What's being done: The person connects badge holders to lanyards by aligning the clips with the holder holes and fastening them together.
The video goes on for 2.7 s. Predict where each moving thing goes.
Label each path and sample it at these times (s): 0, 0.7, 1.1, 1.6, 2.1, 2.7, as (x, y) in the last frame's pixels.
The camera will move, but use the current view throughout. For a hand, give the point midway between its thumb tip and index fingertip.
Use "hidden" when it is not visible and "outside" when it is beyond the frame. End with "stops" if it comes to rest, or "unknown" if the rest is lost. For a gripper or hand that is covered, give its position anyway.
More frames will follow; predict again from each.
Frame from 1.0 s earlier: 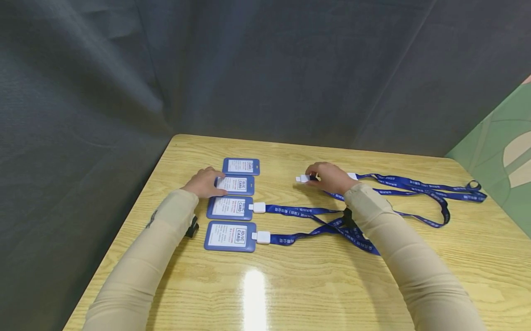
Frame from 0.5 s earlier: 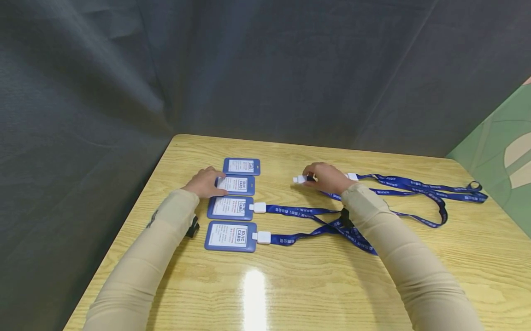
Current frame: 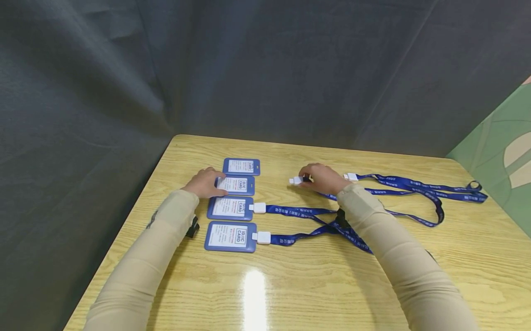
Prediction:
blue lanyard with white clip: (386, 192) (382, 192) (380, 192) (378, 191) (374, 191) (368, 191)
right hand: (305, 182) (302, 183) (300, 184) (298, 184) (294, 184) (288, 184)

